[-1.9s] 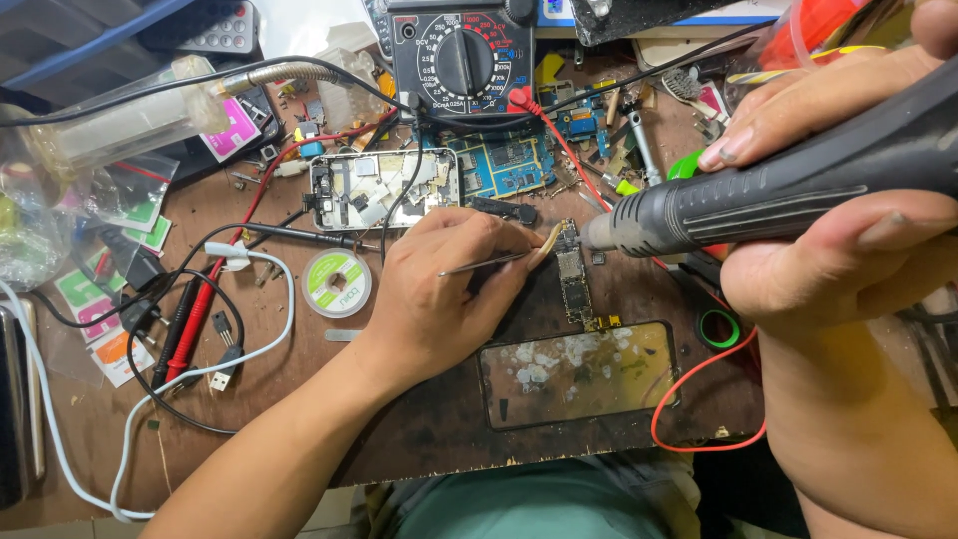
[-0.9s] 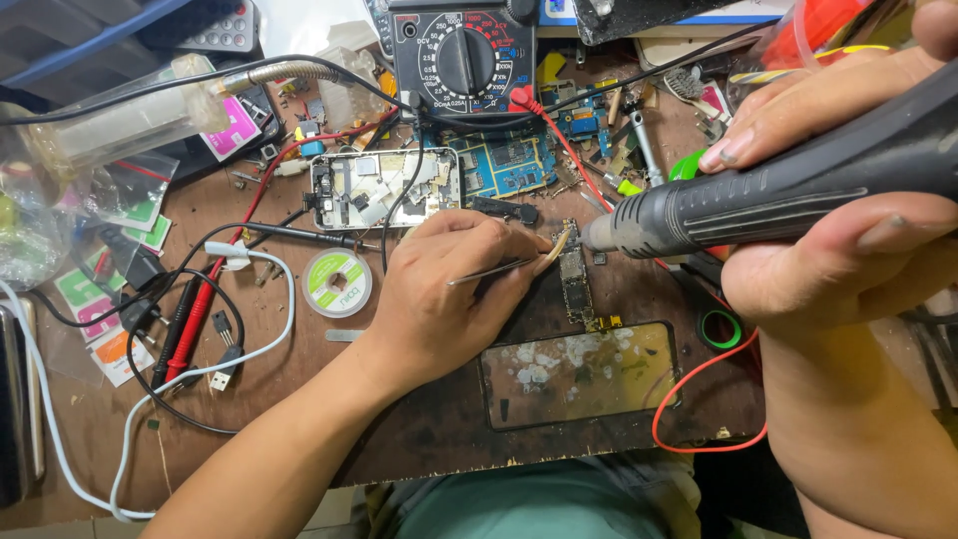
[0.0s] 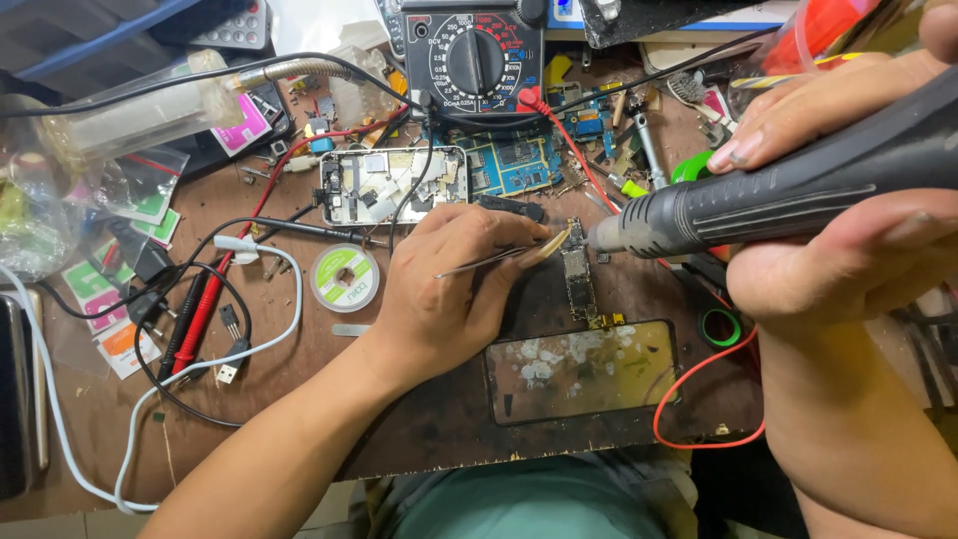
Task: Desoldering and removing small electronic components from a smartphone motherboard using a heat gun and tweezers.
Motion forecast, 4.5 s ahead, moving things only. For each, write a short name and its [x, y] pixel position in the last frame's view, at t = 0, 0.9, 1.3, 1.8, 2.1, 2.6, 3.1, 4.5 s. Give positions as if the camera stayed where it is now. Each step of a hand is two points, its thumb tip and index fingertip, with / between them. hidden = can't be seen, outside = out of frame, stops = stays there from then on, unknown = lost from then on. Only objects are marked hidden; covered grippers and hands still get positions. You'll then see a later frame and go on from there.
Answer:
black heat gun: [796, 187] [789, 187] [786, 201] [794, 194] [834, 180] [874, 168] outside [823, 185]
left hand: [528, 249]/[535, 238] [519, 249]/[526, 238] [519, 245]/[528, 228] [527, 245]/[522, 223] [533, 243]/[526, 227] [532, 248]/[530, 218] [535, 250]/[527, 229] [529, 248]/[533, 222]
right hand: [924, 201]/[821, 75] outside/[800, 139] [931, 228]/[791, 163] [942, 226]/[838, 103] [944, 224]/[796, 135] [920, 205]/[752, 158] [927, 202]/[755, 158] [924, 201]/[807, 151]

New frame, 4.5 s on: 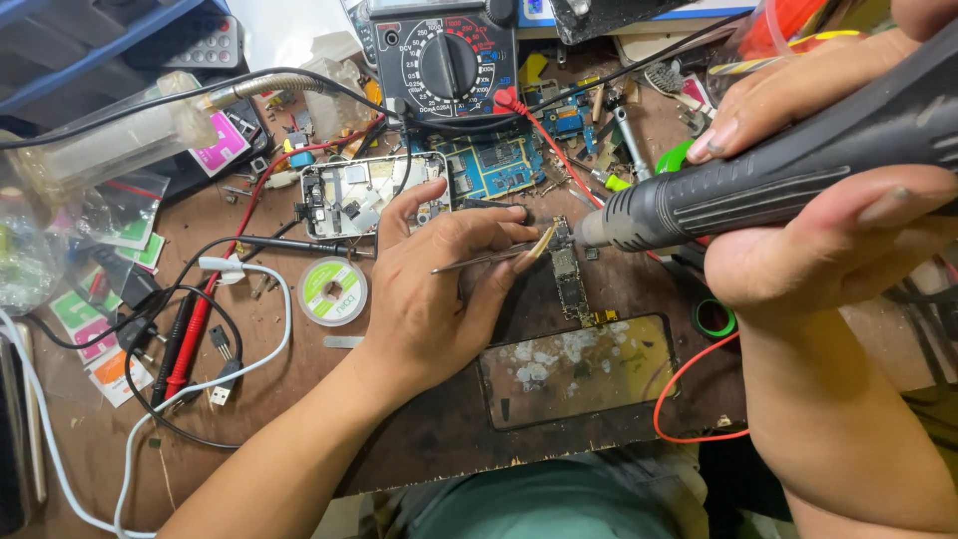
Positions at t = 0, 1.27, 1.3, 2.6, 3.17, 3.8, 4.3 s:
left hand: [512, 252]/[513, 225] [506, 249]/[508, 244] stops
right hand: [892, 183]/[777, 138] [841, 189]/[791, 158] [848, 187]/[784, 159] [851, 200]/[886, 128] [867, 208]/[909, 149] [865, 209]/[901, 149] [865, 206]/[876, 138]

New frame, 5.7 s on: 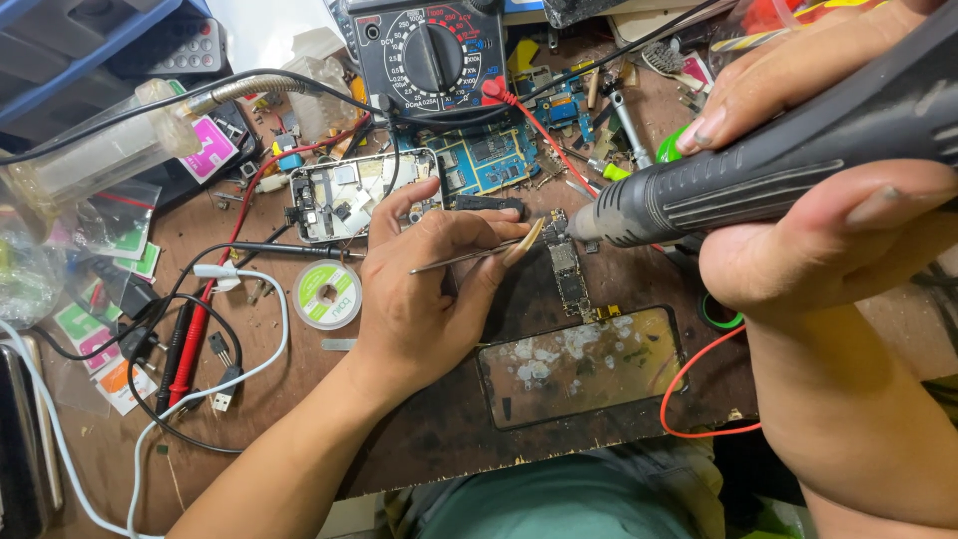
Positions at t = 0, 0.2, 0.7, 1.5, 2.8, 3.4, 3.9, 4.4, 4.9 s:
black heat gun: [790, 156] [786, 159] [791, 156] [789, 156] [780, 158] [766, 173] [741, 183] stops
right hand: [867, 195]/[870, 126] [868, 198]/[885, 130] [897, 186]/[893, 116] [869, 206]/[844, 151] [871, 181]/[751, 151] [875, 158]/[763, 147] [873, 180]/[757, 139] [875, 172]/[755, 137] [873, 180]/[748, 140]

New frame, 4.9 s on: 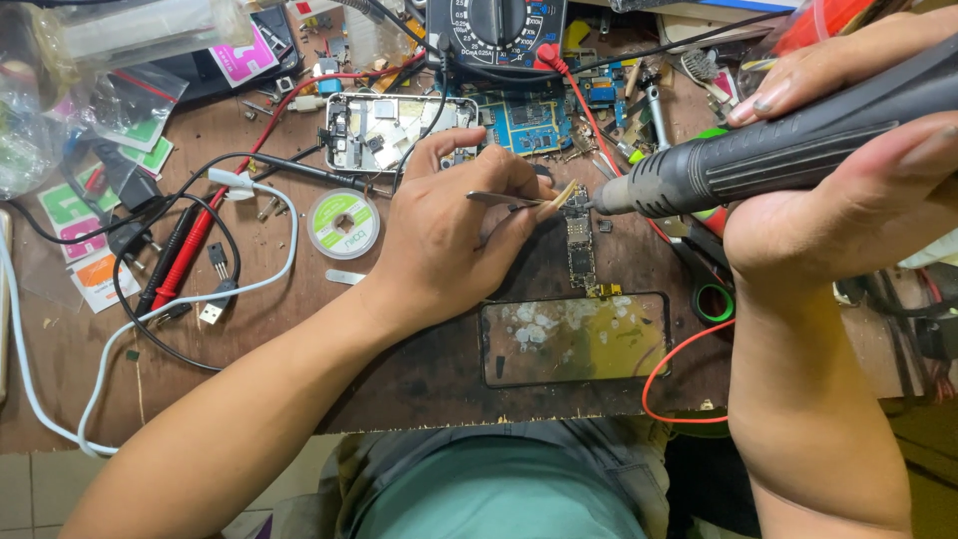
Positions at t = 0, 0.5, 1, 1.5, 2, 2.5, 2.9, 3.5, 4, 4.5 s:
black heat gun: [799, 141] [797, 139] [797, 140] [797, 139] [796, 139] [794, 140] [793, 140] [794, 141] [772, 151] [765, 155]
thin dark metal tweezers: [509, 201] [505, 200] [513, 208] [514, 209] [513, 208] [514, 207] [514, 207] [490, 204] [453, 186] [461, 191]
left hand: [535, 198]/[526, 196] [541, 198]/[524, 195] [549, 204]/[528, 203] [549, 204]/[530, 199] [549, 203]/[532, 200] [551, 203]/[531, 199] [550, 205]/[530, 200] [527, 201]/[528, 183] [500, 184]/[490, 149] [509, 195]/[490, 166]
right hand: [946, 114]/[802, 113] [944, 117]/[798, 113] [939, 120]/[795, 114] [944, 118]/[793, 115] [947, 119]/[790, 119] [945, 114]/[802, 117] [949, 116]/[799, 120] [936, 117]/[800, 110] [914, 131]/[791, 113] [906, 140]/[790, 116]

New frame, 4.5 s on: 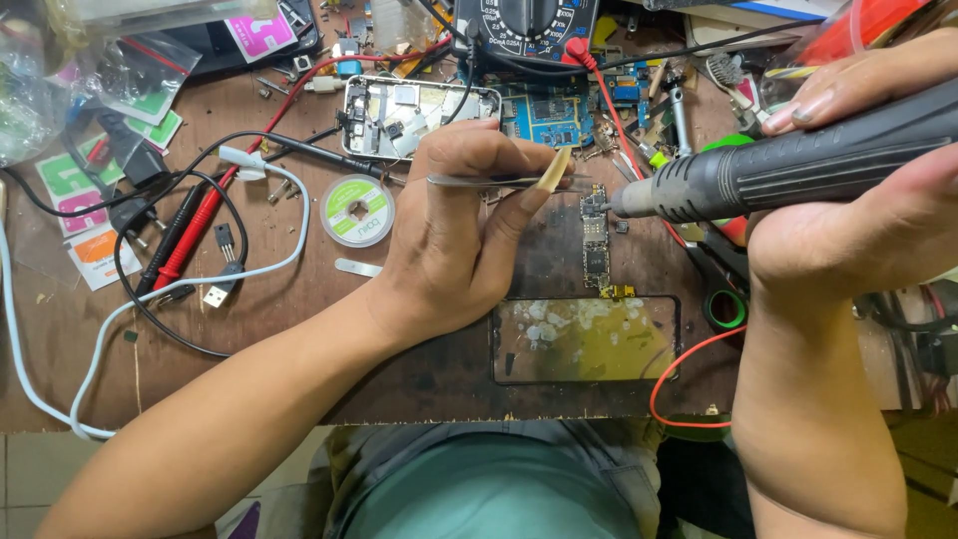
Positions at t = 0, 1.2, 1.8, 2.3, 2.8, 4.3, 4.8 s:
black heat gun: [808, 162] [828, 157] [855, 151] [854, 152] [849, 150] [874, 161] [848, 171]
thin dark metal tweezers: [488, 183] [524, 194] [533, 196] [537, 200] [537, 200] hidden hidden
left hand: [536, 190]/[521, 158] [559, 204]/[542, 181] [559, 204]/[549, 185] [563, 206]/[556, 191] [564, 207]/[556, 189] unknown
right hand: outside/[830, 124] outside/[834, 119] outside/[843, 124] outside/[845, 122] outside/[841, 122] outside/[879, 121] [957, 197]/[838, 144]

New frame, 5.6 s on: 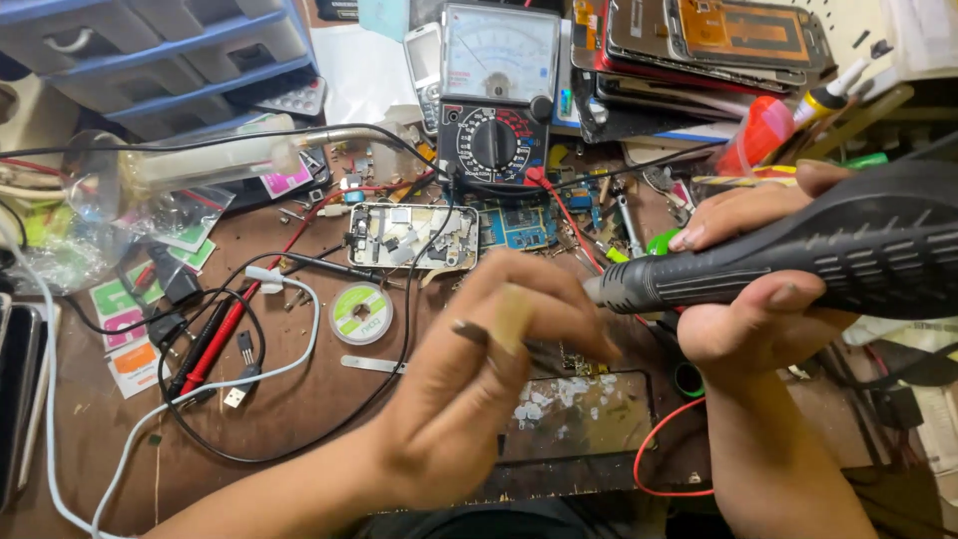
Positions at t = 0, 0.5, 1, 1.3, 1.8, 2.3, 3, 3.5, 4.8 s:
black heat gun: [793, 258] [757, 264] [771, 259] [777, 267] stops
thin dark metal tweezers: [516, 346] [447, 283] [490, 301] [490, 296] [493, 297] [503, 297] stops
left hand: [522, 352]/[609, 363] [463, 285]/[480, 285] [515, 298]/[514, 292] [514, 295]/[510, 285] [518, 299]/[513, 281] [531, 305]/[520, 284] stops
right hand: [798, 277]/[728, 232] [801, 277]/[710, 247] [799, 284]/[732, 238] [804, 282]/[712, 254] [820, 286]/[739, 250] [825, 273]/[754, 234] [830, 275]/[745, 246] [817, 270]/[746, 237] [808, 265]/[767, 233]

